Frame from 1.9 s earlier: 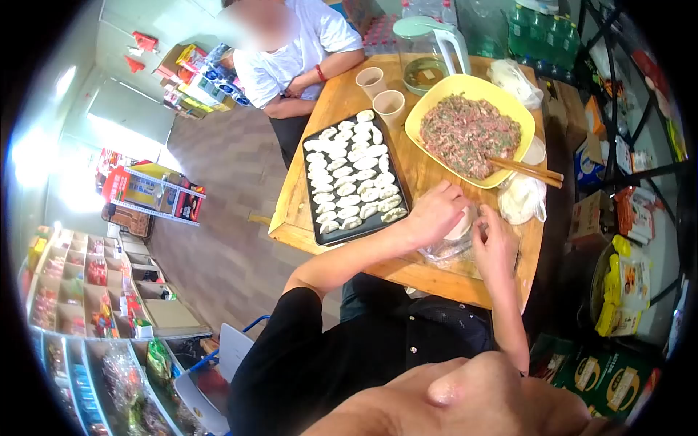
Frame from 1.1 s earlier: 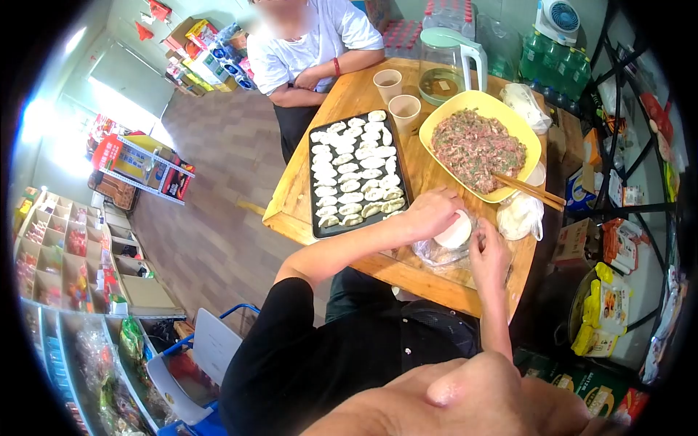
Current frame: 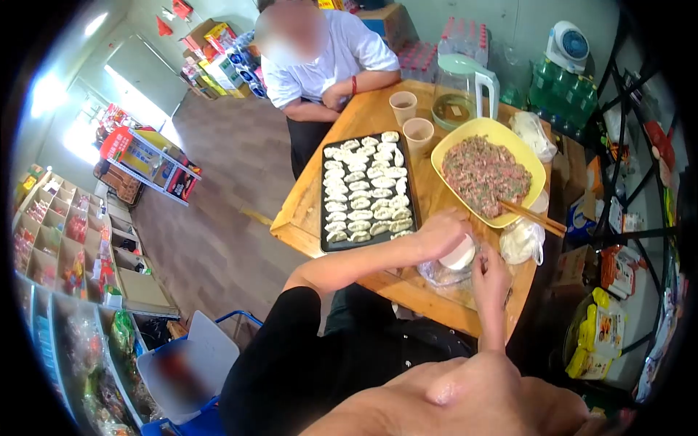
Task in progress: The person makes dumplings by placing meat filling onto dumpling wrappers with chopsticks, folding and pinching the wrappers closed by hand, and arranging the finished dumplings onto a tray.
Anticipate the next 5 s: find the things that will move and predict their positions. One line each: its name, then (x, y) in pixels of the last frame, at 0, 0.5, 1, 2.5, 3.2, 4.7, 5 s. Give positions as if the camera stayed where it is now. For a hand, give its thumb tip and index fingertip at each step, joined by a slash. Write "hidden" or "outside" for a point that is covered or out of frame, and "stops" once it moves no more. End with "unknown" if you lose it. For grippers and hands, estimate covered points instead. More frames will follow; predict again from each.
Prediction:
round white dumpling wrapper: (459, 252) (460, 254) (457, 252) (432, 278) (436, 265) (430, 268) (430, 269)
left hand: (461, 238)/(466, 232) (465, 235)/(463, 231) (456, 245)/(463, 237) (426, 280)/(428, 283) (433, 291)/(432, 280) (429, 287)/(429, 282) (427, 287)/(428, 282)
right hand: (481, 259)/(486, 245) (480, 258)/(484, 246) (476, 260)/(482, 245) (430, 290)/(435, 259) (421, 282)/(443, 250) (419, 289)/(441, 253) (413, 286)/(438, 253)

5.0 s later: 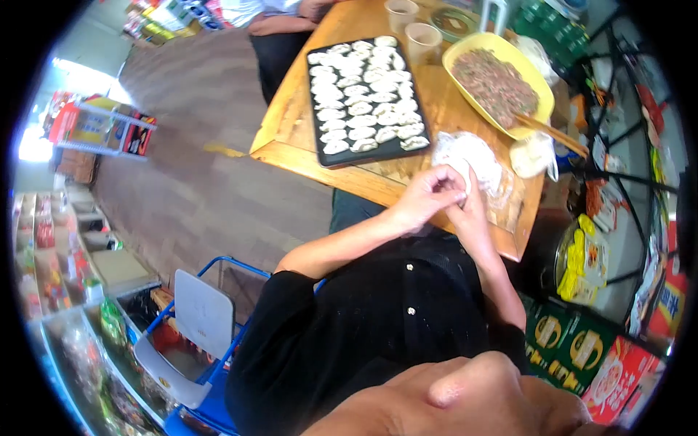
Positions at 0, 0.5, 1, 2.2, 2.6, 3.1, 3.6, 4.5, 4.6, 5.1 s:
round white dumpling wrapper: (461, 177) (454, 174) (442, 175) (451, 204) (454, 208) (456, 211) (458, 210) (459, 210) (459, 208) (457, 203)
left hand: (462, 196)/(462, 191) (454, 192)/(452, 193) (447, 199)/(443, 199) (452, 206)/(451, 210) (454, 215)/(452, 215) (453, 225)/(450, 223) (454, 224)/(453, 222) (455, 220)/(454, 221) (457, 220)/(455, 220) (458, 216)/(451, 217)
right hand: (442, 197)/(464, 160) (438, 196)/(456, 157) (431, 204)/(446, 160) (455, 210)/(452, 214) (460, 215)/(457, 220) (462, 221)/(463, 223) stops

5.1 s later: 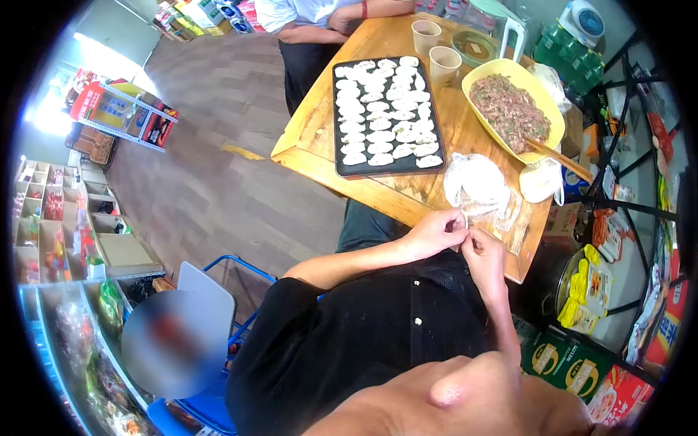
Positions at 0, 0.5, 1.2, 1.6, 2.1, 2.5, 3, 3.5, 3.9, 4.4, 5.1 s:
round white dumpling wrapper: (465, 221) (466, 231) (470, 239) (479, 236) (478, 220) (480, 227) (479, 234) (479, 235) stops
left hand: (465, 233)/(458, 234) (466, 235)/(464, 236) (467, 240)/(466, 238) (465, 223)/(472, 223) (479, 216)/(479, 212) (478, 221)/(480, 223) (478, 226)/(478, 228) (482, 230)/(481, 235) stops
right hand: (466, 238)/(468, 240) (475, 237)/(474, 240) (474, 244)/(470, 247) (500, 240)/(494, 236) (488, 233)/(483, 230) (488, 229)/(482, 226) (482, 228)/(479, 225) (484, 233)/(480, 236) (483, 232)/(480, 239) (485, 234)/(480, 238) (489, 234)/(483, 243)

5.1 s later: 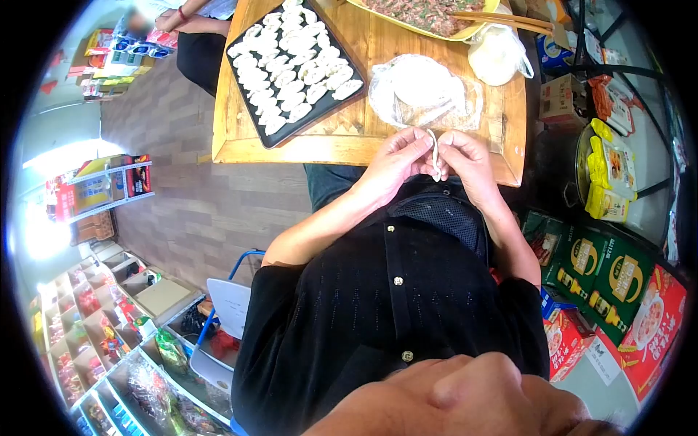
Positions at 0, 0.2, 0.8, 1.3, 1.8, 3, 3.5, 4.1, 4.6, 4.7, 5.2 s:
round white dumpling wrapper: (434, 152) (436, 152) (433, 147) (423, 142) (424, 142) (424, 147) (439, 128) (430, 156) (424, 169) (423, 169) (404, 168)
left hand: (428, 140)/(434, 148) (431, 139)/(437, 149) (425, 144)/(432, 145) (425, 147)/(428, 156) (423, 145)/(427, 155) (412, 131)/(412, 130) (408, 129)/(405, 124) (433, 185)/(431, 160) (432, 192)/(425, 176) (430, 190)/(424, 171) (413, 164)/(414, 151)
right hand: (441, 145)/(438, 158) (443, 144)/(440, 157) (443, 150)/(441, 161) (432, 152)/(432, 164) (429, 154)/(432, 164) (440, 145)/(424, 142) (451, 130)/(442, 116) (447, 184)/(448, 134) (440, 208)/(441, 144) (439, 207)/(440, 144) (445, 190)/(438, 143)

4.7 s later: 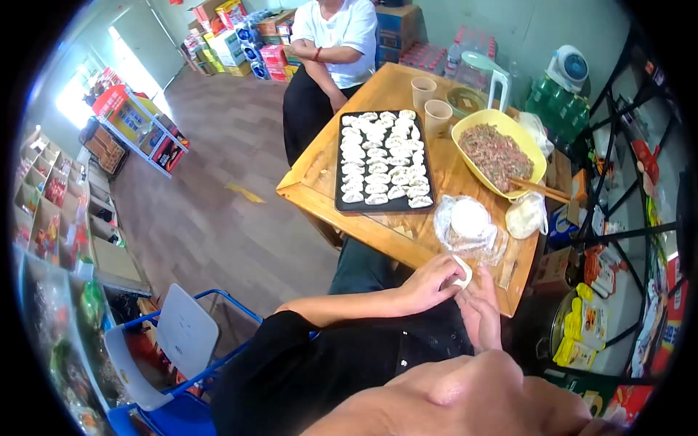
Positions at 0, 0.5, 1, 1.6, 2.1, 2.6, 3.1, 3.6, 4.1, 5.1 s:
round white dumpling wrapper: (462, 272) (443, 271) (463, 278) (481, 272) (484, 285) (482, 290) (482, 292) (483, 289) (480, 285) (467, 288)
left hand: (458, 291)/(461, 275) (452, 271)/(454, 262) (465, 276)/(466, 269) (474, 279)/(476, 272) (477, 299)/(481, 289) (476, 292)/(479, 287) (475, 296)/(481, 289) (474, 298)/(475, 293) (471, 298)/(471, 295) (462, 283)/(463, 288)
right hand: (470, 298)/(479, 260) (475, 289)/(476, 260) (473, 287)/(470, 283) (486, 300)/(475, 305) (489, 290)/(478, 289) (487, 294)/(476, 293) (485, 295)/(476, 296) (477, 301)/(475, 305) (474, 303)/(477, 304) (475, 291)/(474, 295)

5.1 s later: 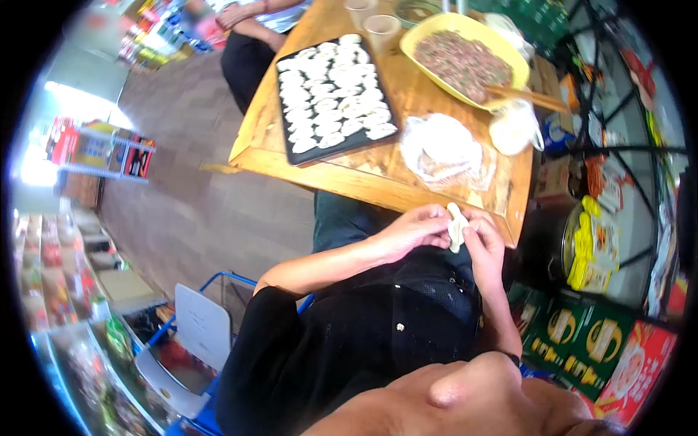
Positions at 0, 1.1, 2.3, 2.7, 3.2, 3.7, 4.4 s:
round white dumpling wrapper: (454, 227) (405, 196) (398, 224) (412, 229) (409, 227) (401, 228) (404, 235)
round white dumpling wrapper: (459, 227) (449, 198) (446, 139) stops
left hand: (447, 221)/(449, 227) (384, 188)/(401, 179) (387, 212)/(409, 206) (410, 217)/(429, 212) (408, 220)/(423, 210) (393, 226)/(398, 223) (398, 229)/(423, 225)
right hand: (464, 229)/(464, 234) (476, 194)/(459, 182) (478, 145)/(484, 131) (434, 209)/(419, 208) (427, 225)/(430, 226) (405, 228)/(409, 220) (413, 217)/(417, 211)

